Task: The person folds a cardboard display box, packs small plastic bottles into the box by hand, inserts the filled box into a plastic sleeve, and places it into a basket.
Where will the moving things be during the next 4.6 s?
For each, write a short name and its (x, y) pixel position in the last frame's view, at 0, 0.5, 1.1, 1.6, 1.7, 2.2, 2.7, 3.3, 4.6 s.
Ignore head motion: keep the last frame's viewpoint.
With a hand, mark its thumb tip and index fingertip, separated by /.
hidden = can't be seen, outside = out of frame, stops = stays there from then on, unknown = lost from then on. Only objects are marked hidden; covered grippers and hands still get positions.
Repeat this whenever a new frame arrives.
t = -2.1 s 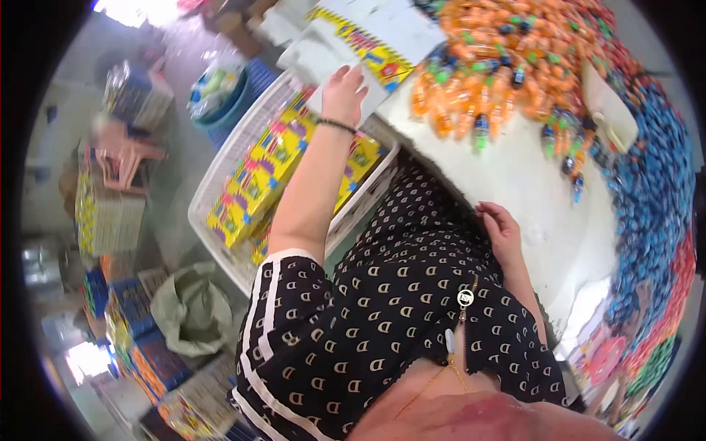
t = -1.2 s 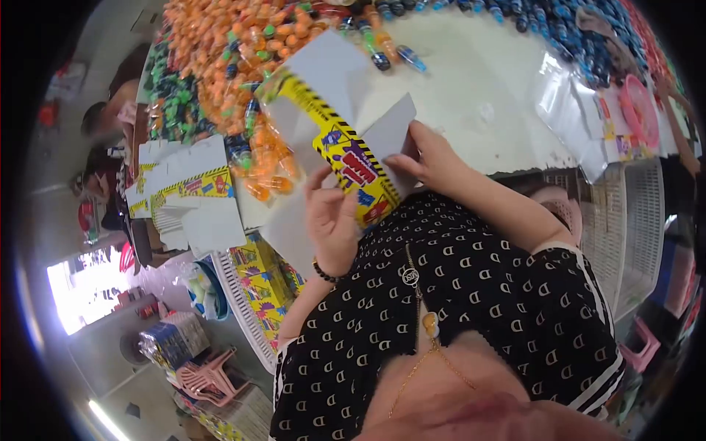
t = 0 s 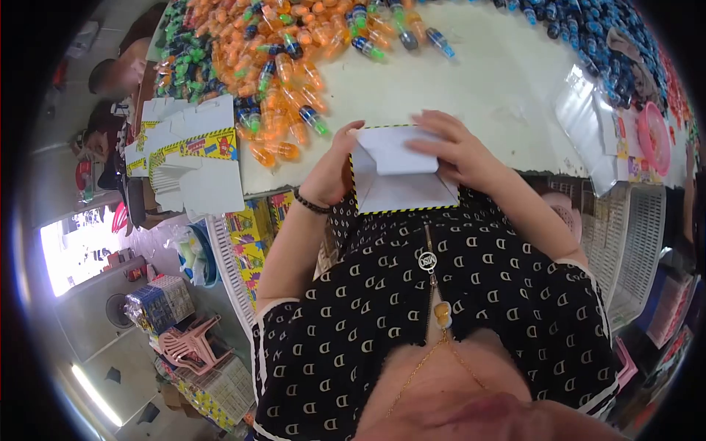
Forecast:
yellow and white cardboard display box: (404, 171) (406, 171) (403, 168) (399, 159) (397, 154) (393, 147) (404, 143) (399, 145) (395, 136)
left hand: (366, 140)/(366, 125) (376, 161)/(361, 129) (363, 157)/(356, 128) (366, 156)/(359, 127) (366, 153)/(356, 121) (390, 160)/(405, 139) (395, 180)/(410, 143) (394, 181)/(411, 140) (393, 155)/(399, 138)
right hand: (438, 162)/(415, 129) (421, 158)/(403, 111) (455, 164)/(452, 128) (461, 37)/(460, 21) (443, 26)/(441, 13) (376, 12)/outside (595, 59)/(604, 60) (656, 109)/(662, 112) (572, 52)/(566, 39)

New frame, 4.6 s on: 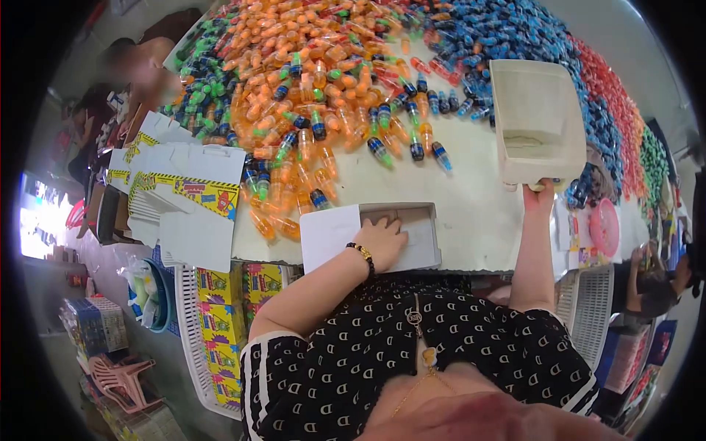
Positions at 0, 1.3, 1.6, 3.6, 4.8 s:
white plastic jug scoop: (537, 121) outside hidden (415, 17) hidden
left hand: (394, 253)/(399, 238) (396, 217)/(408, 202) unknown
right hand: (546, 171)/(543, 160) outside unknown

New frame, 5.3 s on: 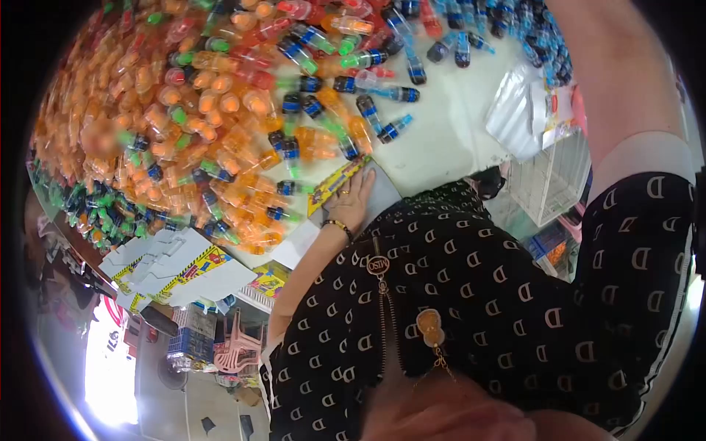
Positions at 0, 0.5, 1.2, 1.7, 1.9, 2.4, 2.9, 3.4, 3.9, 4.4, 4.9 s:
yellow and white cardboard display box: hidden (353, 192) (346, 189) (345, 190) (346, 189) (349, 187) (351, 190) (365, 189) (375, 189) (373, 197) (373, 197)

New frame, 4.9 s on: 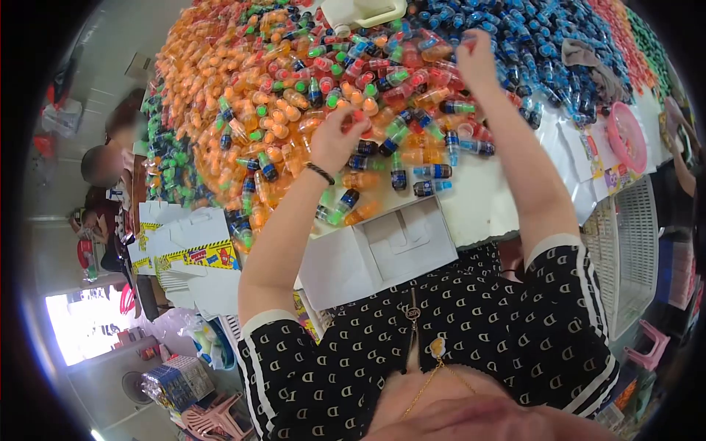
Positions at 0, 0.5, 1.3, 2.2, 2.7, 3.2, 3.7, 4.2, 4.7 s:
bunch of small red bottles: (351, 116) (304, 131) (345, 186) (404, 290) (388, 284) stops
bunch of small red bottles: (468, 42) (469, 51) (413, 201) (428, 283) (427, 273) stops
bunch of red and green-capped bottles: hidden hidden hidden hidden hidden hidden hidden (323, 132) (378, 150)
bunch of dark green-capped bottles: hidden hidden hidden hidden (396, 176) (396, 176) (396, 184) (410, 155) (425, 124)
small dark blue-capped bottle: (515, 162) (515, 162) (515, 162) (515, 162) (515, 162) (515, 162) (515, 162) (515, 162) (511, 180)
left hand: (363, 123)/(360, 115) (315, 131)/(305, 124) (343, 171)/(342, 170) (412, 282)/(415, 264) (334, 149)/(331, 137) (331, 128)/(324, 117) (330, 128)/(333, 116) (318, 119)/(322, 114) (379, 173)/(379, 158)
right hand: (454, 42)/(462, 33) (467, 42)/(467, 29) (413, 209)/(408, 186) (435, 289)/(420, 275) (446, 157)/(437, 144) (412, 148)/(405, 140) (396, 169)/(400, 158) (392, 174)/(382, 156) (442, 129)/(422, 122)

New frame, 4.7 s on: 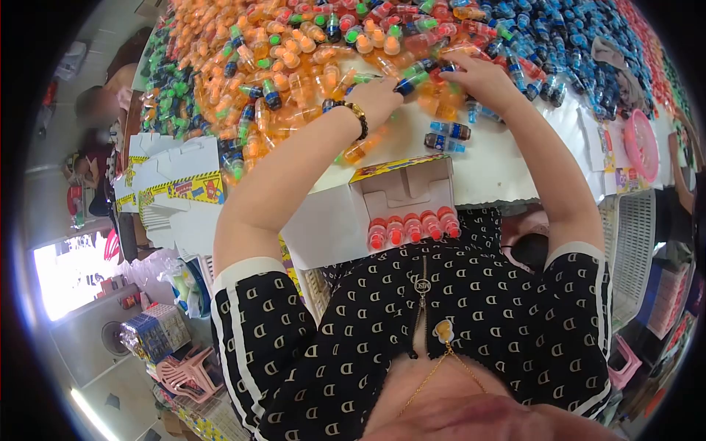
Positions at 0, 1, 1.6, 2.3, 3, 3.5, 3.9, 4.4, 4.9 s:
bunch of red and green-capped bottles: (395, 88) (357, 127) (364, 165) (375, 180) (380, 186) (385, 188) (388, 181) (384, 173) (383, 172)
bunch of dark green-capped bottles: (450, 68) (543, 137) (508, 180) (485, 243) hidden hidden hidden hidden hidden
small dark blue-capped bottle: (529, 147) (514, 189) (463, 200) (460, 217) (459, 225) hidden hidden hidden (492, 214)
left hand: (393, 112)/(394, 97) (348, 105)/(352, 96) (350, 145)/(359, 131) (364, 165)/(370, 148) (372, 172)/(379, 154) (377, 175)/(384, 159) (378, 166)/(384, 151) (374, 152)/(377, 137) (372, 153)/(374, 140)
right hand: (465, 80)/(446, 68) (533, 99)/(528, 87) (526, 167)/(520, 159) (472, 244)/(459, 227) (472, 237)/(476, 225) (458, 236)/(461, 221) (458, 234)/(462, 222) (454, 228)/(454, 227) (497, 223)/(487, 205)

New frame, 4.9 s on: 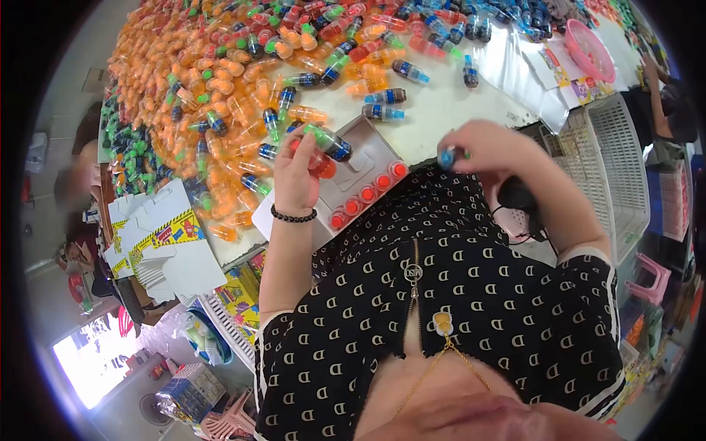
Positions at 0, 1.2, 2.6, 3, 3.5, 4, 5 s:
bunch of red and green-capped bottles: (321, 149) (352, 198) (342, 208) stops
bunch of dark green-capped bottles: hidden (365, 177) (385, 181) stops
bunch of dark blue-capped bottles: (384, 105) (384, 105) (384, 105) (384, 105) (384, 105) (384, 105) (387, 119)
left hand: (308, 137)/(308, 126) (355, 206)/(350, 181) (302, 189)/(295, 110) (302, 76)/outside (200, 124)/(194, 61) (305, 114)/(308, 105) (374, 126)/(372, 113)
right hand: (457, 164)/(441, 150) (385, 177)/(373, 174) (387, 109)/(357, 90) (374, 44)/(363, 33) (397, 86)/(385, 81) (387, 96)/(374, 82) (478, 43)/(472, 31)

